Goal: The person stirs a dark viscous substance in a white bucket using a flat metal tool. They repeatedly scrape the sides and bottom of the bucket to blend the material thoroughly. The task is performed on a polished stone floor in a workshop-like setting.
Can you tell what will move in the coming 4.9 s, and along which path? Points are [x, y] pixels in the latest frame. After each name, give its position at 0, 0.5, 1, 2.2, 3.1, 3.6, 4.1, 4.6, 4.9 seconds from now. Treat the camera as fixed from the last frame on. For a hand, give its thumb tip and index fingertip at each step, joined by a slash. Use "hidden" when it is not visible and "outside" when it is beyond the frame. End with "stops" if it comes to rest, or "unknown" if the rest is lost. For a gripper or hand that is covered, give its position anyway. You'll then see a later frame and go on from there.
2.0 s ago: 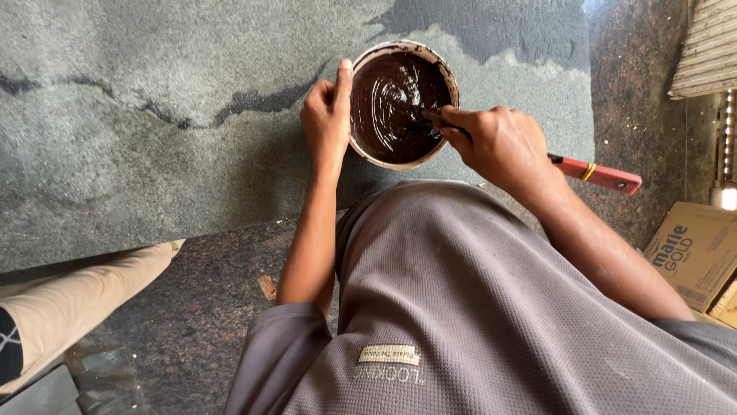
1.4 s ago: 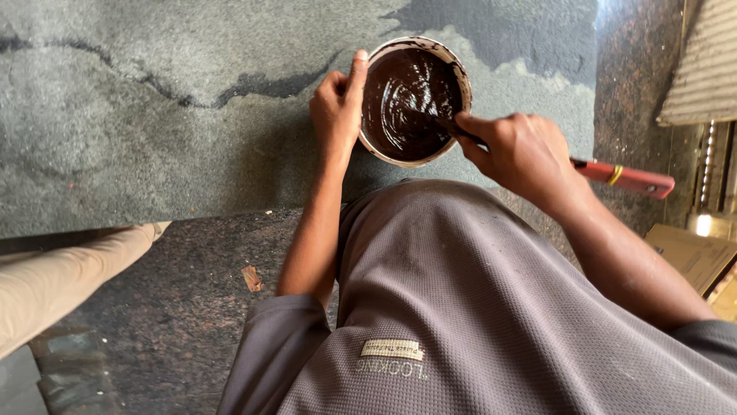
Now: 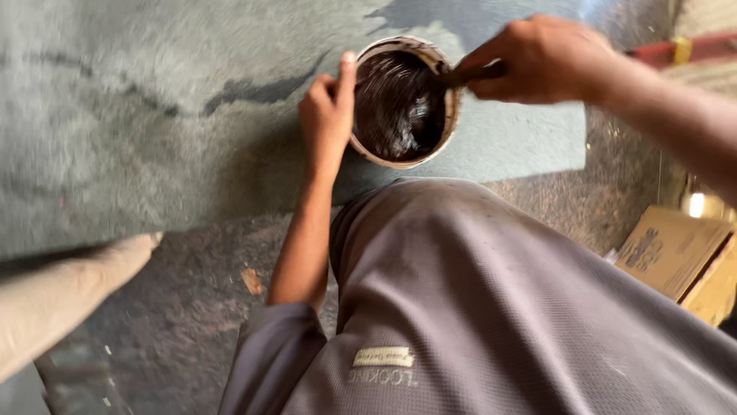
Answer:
metal spatula with red handle: [576, 65] [558, 114] [543, 123] [543, 121] [538, 127] [567, 106] [536, 140] [535, 154] [541, 152]
right hand: [456, 102]/[443, 92] [462, 110]/[450, 102] [430, 136]/[431, 131] [444, 112]/[469, 118] [446, 108]/[453, 113] [434, 128]/[427, 115] [438, 151]/[434, 140] [442, 159]/[441, 142] [442, 154]/[443, 138]

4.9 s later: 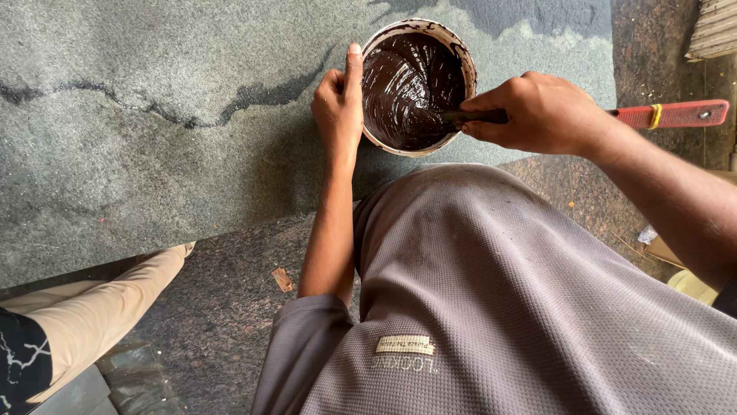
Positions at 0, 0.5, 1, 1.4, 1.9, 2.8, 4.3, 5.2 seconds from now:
metal spatula with red handle: [573, 115] [598, 81] [492, 26] [527, 32] [569, 27] [594, 59] [574, 70] [527, 87]
left hand: [353, 56]/[352, 96] [355, 55]/[351, 97] [355, 56]/[352, 99] [356, 56]/[355, 98] [355, 55]/[352, 99] [352, 48]/[349, 92] [362, 46]/[360, 87] [371, 47]/[368, 88]
right hand: [466, 132]/[464, 115] [480, 93]/[472, 81] [472, 53]/[477, 40] [497, 68]/[521, 70] [495, 58]/[493, 48] [481, 67]/[481, 56] [473, 71]/[486, 71] [504, 89]/[485, 78]

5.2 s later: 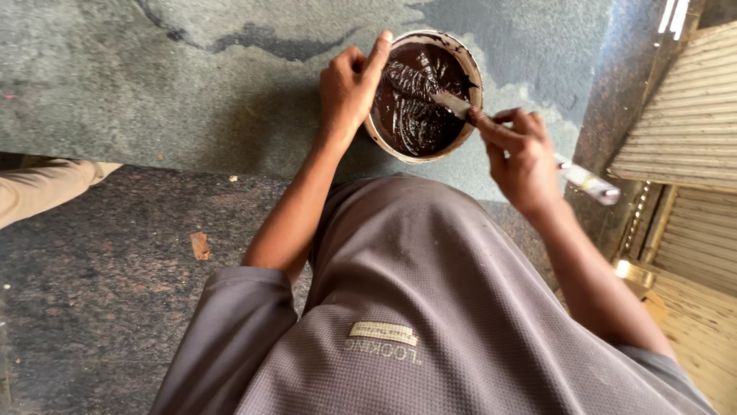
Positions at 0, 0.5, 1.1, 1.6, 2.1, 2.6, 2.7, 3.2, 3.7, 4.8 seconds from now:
metal spatula with red handle: [507, 136] [544, 159] [511, 136] [575, 163] [604, 64] [598, 25] [624, 65] [611, 125] [540, 164] [522, 156]
left hand: [384, 43]/[366, 81] [390, 43]/[373, 80] [394, 42]/[373, 82] [400, 44]/[378, 83] [404, 42]/[374, 80] [407, 41]/[381, 79] [404, 44]/[379, 81] [386, 50]/[368, 79] [373, 50]/[353, 89] [344, 70]/[337, 105]
right hand: [488, 131]/[475, 114] [555, 177]/[544, 159] [510, 122]/[508, 144] [569, 155]/[576, 181] [588, 69]/[551, 58] [559, 42]/[506, 10] [566, 94]/[542, 65] [512, 121]/[503, 105] [456, 139]/[449, 120] [440, 130]/[449, 128]

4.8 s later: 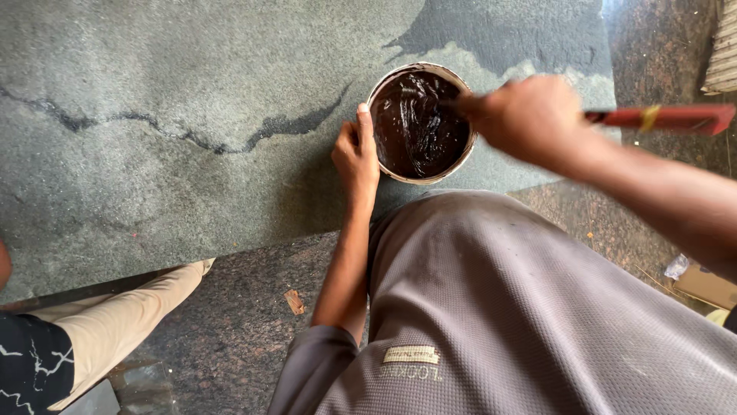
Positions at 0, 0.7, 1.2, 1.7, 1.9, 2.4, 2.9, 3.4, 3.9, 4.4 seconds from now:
metal spatula with red handle: [576, 116] [581, 93] [569, 118] [575, 116] [601, 85] [562, 129] [594, 89] [563, 137] [597, 99] [585, 102]
right hand: [474, 125]/[483, 119] [456, 106]/[471, 111] [461, 136]/[452, 132] [473, 123]/[476, 117] [472, 121]/[465, 108] [460, 135]/[472, 138] [469, 110]/[485, 117] [467, 142]/[472, 134] [460, 134]/[453, 123] [469, 115]/[475, 112]

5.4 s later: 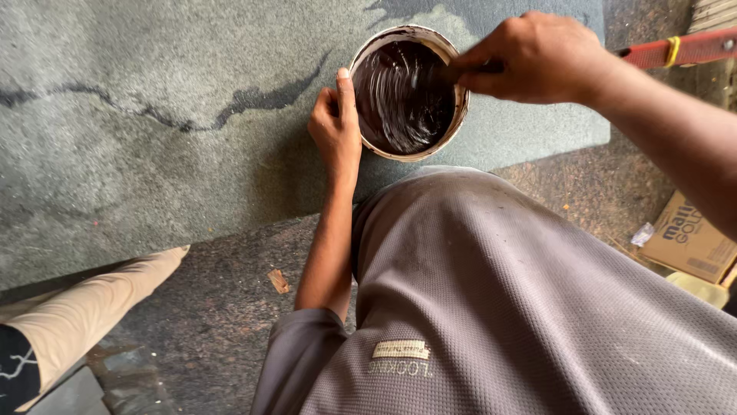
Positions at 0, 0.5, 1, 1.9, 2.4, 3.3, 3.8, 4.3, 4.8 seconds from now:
metal spatula with red handle: [587, 60] [565, 99] [587, 64] [587, 62] [584, 106] [565, 109] [537, 79] [703, 5] outside
left hand: [343, 76]/[346, 115] [345, 75]/[349, 109] [345, 76]/[348, 115] [346, 72]/[349, 111] [350, 73]/[353, 111] [350, 71]/[353, 108] [357, 61]/[358, 100] [371, 48]/[375, 85] [371, 42]/[372, 87]
right hand: [447, 99]/[438, 85] [467, 97]/[471, 93] [451, 108]/[444, 105] [468, 70]/[503, 71] [494, 100]/[486, 87] [564, 123]/[555, 109] [529, 74]/[524, 80] [688, 19]/[669, 3] outside

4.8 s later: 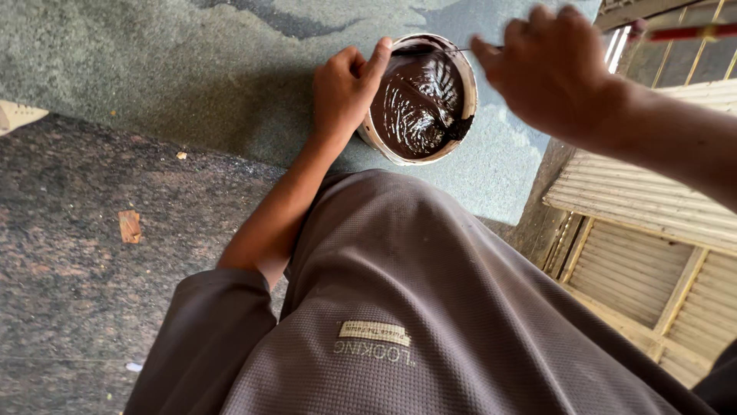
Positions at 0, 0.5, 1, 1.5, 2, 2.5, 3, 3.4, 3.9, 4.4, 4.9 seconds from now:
metal spatula with red handle: [576, 40] [574, 119] [518, 183] [486, 181] [517, 165] [484, 182] [515, 169] [519, 169] [528, 169] [500, 184] [542, 164]
left hand: [387, 46]/[361, 84] [386, 50]/[358, 87] [361, 46]/[339, 83] [352, 46]/[330, 85] [348, 46]/[324, 84] [351, 45]/[328, 82] [353, 49]/[329, 84] [354, 49]/[332, 86] [359, 51]/[336, 87] [364, 52]/[343, 87] [368, 52]/[341, 86]
right hand: [499, 61]/[477, 32] [507, 119]/[499, 103] [450, 141]/[445, 123] [411, 146]/[407, 146] [422, 127]/[421, 120] [417, 139]/[424, 150] [416, 135]/[408, 124] [426, 137]/[418, 127] [445, 126]/[446, 114] [424, 140]/[429, 139] [446, 123]/[441, 117]

